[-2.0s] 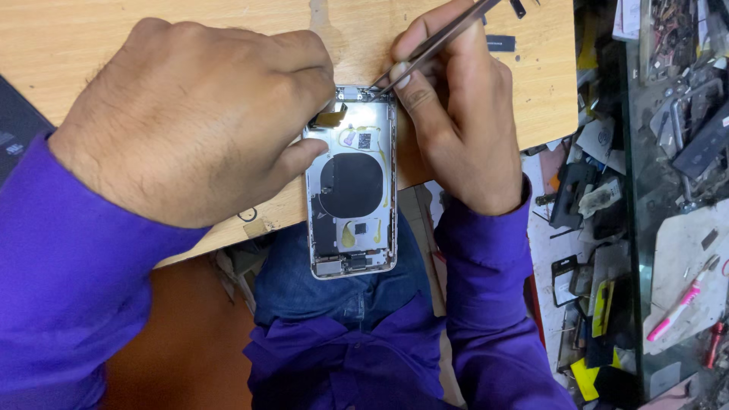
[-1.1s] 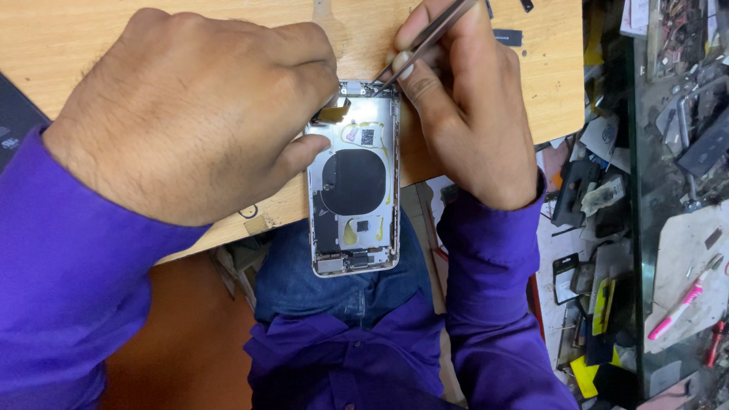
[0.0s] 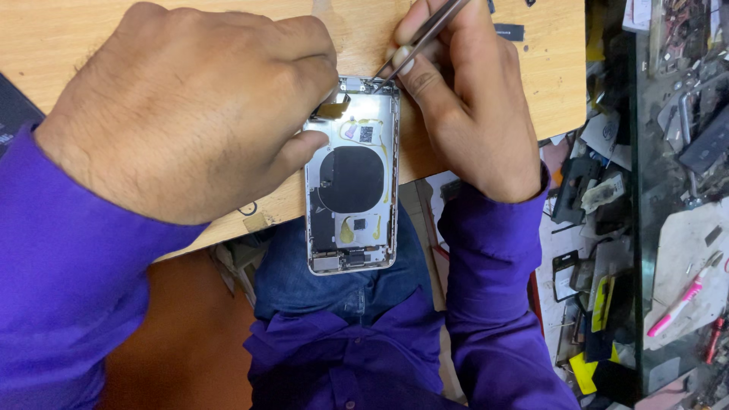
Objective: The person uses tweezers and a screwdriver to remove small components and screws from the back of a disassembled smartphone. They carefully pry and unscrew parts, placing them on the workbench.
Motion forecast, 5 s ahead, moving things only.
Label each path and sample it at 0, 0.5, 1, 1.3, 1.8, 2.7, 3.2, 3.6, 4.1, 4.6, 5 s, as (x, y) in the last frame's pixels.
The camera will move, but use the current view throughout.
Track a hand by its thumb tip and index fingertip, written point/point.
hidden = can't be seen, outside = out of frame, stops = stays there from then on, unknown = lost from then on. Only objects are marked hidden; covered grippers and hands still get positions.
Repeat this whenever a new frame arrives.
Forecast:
metal tweezers: (425, 35) (421, 36) (429, 37) (481, 42) (481, 44) (450, 42) (429, 44) (434, 44) (480, 47) (486, 48) (492, 56)
right hand: (406, 56)/(414, 39) (405, 51)/(414, 35) (400, 56)/(414, 39) (410, 68)/(430, 59) (408, 68)/(427, 58) (405, 58)/(418, 51) (410, 58)/(414, 48) (406, 60)/(417, 52) (410, 69)/(432, 60) (407, 68)/(427, 63) (403, 73)/(417, 69)

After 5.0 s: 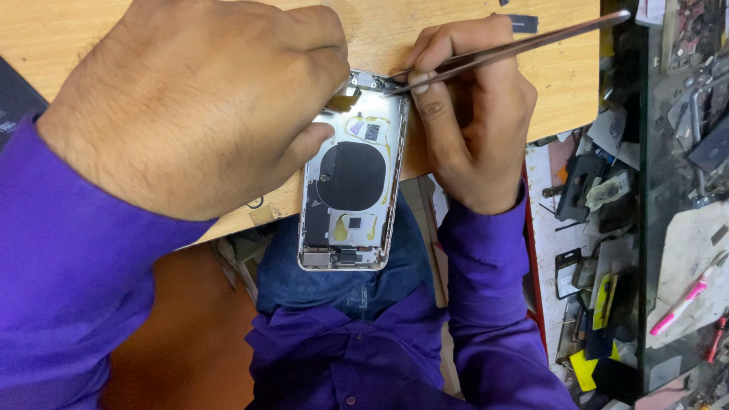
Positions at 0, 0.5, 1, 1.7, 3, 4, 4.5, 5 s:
metal tweezers: (507, 50) (460, 40) (440, 39) (503, 92) (470, 137) (465, 109) (466, 108) (468, 100)
left hand: (322, 129)/(318, 83) (324, 134)/(317, 90) (321, 136)/(311, 93) (322, 136)/(315, 89) (323, 134)/(316, 84) (325, 144)/(311, 99) (309, 133)/(304, 103) (308, 131)/(303, 102)
right hand: (414, 66)/(429, 62) (415, 58)/(431, 40) (414, 54)/(427, 37) (420, 93)/(447, 71) (406, 107)/(430, 112) (389, 87)/(416, 79) (391, 91)/(418, 86) (389, 85)/(413, 76)

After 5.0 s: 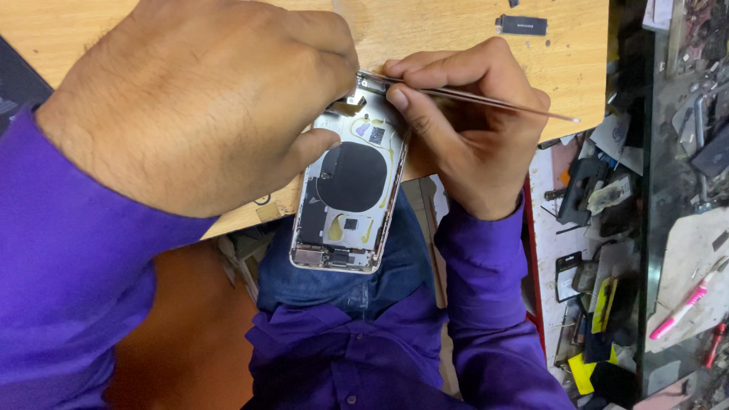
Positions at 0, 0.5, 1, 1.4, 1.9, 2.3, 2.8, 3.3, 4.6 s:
metal tweezers: (473, 98) (470, 106) (473, 97) (477, 86) (479, 98) (475, 98) (474, 101) (475, 92) (478, 80)
left hand: (312, 128)/(307, 98) (312, 128)/(311, 101) (314, 128)/(314, 104) (322, 130)/(317, 103) (316, 134)/(312, 107) (315, 132)/(318, 104) (314, 129)/(317, 104) (318, 136)/(323, 104) (309, 133)/(314, 101)
right hand: (393, 82)/(418, 74) (396, 86)/(418, 79) (401, 83)/(424, 76) (396, 76)/(445, 62) (398, 81)/(452, 75) (399, 78)/(447, 80) (401, 78)/(446, 84) (397, 75)/(446, 73) (403, 64)/(448, 66)

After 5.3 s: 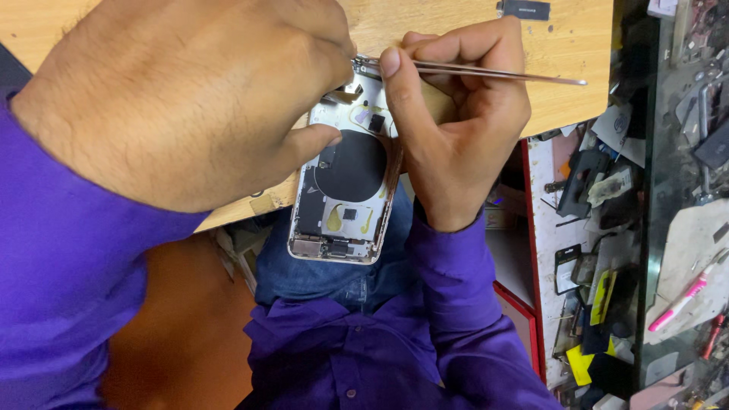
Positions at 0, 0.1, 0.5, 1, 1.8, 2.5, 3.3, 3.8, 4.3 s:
open smartphone housing: (350, 162) (350, 161) (350, 162) (354, 158) (366, 169) (366, 167) (359, 166) stops
metal tweezers: (473, 71) (474, 71) (450, 106) (525, 102) (441, 166) (410, 156) (410, 152) (421, 173) (423, 163)
gold and black flex cable: (345, 95) (346, 93) (346, 95) (347, 81) (352, 70) (358, 70) (345, 67) (334, 91) (335, 85)
left hand: (319, 120)/(312, 99) (321, 119)/(315, 98) (327, 120)/(312, 96) (333, 120)/(330, 67) (345, 92)/(321, 71) (339, 89)/(330, 65) (330, 91)/(309, 67) (327, 113)/(325, 79) (317, 114)/(289, 85)
right hand: (389, 53)/(432, 61) (390, 54)/(433, 63) (383, 74)/(416, 80) (450, 62)/(491, 71) (415, 135)/(444, 126) (384, 187)/(371, 119) (404, 170)/(387, 137) (398, 166)/(414, 150) (386, 155)/(404, 137)

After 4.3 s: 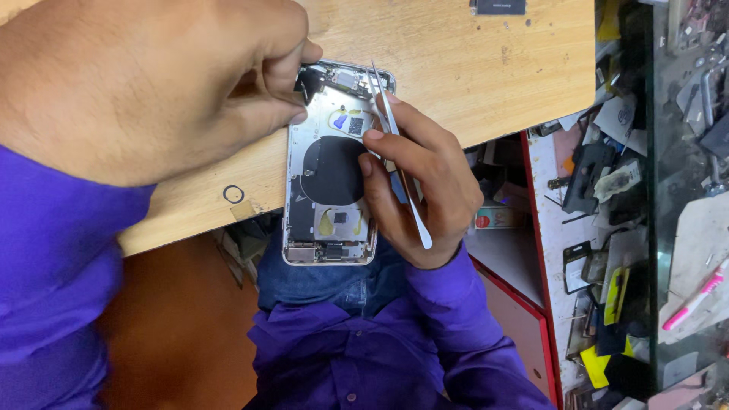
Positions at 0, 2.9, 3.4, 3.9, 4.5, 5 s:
open smartphone housing: (337, 165) (305, 184) (288, 191) (314, 182) (310, 165) (313, 145)
metal tweezers: (400, 157) (419, 262) (371, 324) (397, 340) (372, 266) (483, 319)
right hand: (365, 152)/(377, 132) (380, 180)/(389, 182) (344, 210)/(333, 206) (334, 207)/(335, 204) (323, 201)/(336, 190) (456, 246)/(488, 219)

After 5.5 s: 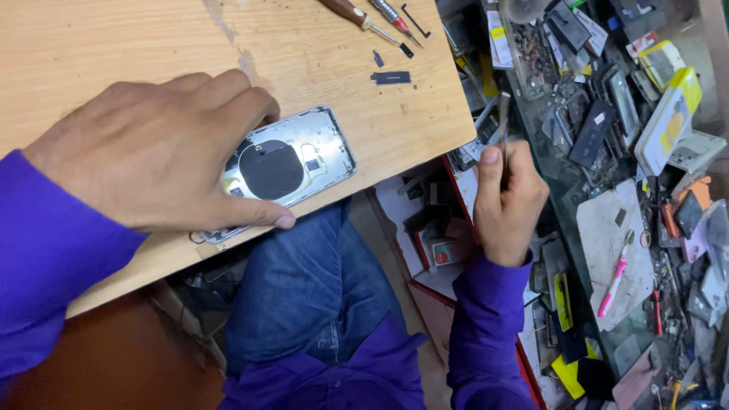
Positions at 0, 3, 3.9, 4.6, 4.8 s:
open smartphone housing: (273, 172) (289, 149) (314, 143) stops
metal tweezers: (502, 142) (562, 220) stops
precision screwdriver with round cap: hidden hidden (405, 144) (367, 138) (358, 137)
left hand: (283, 213)/(255, 113) (261, 173)/(288, 129) (271, 168)/(312, 131) stops

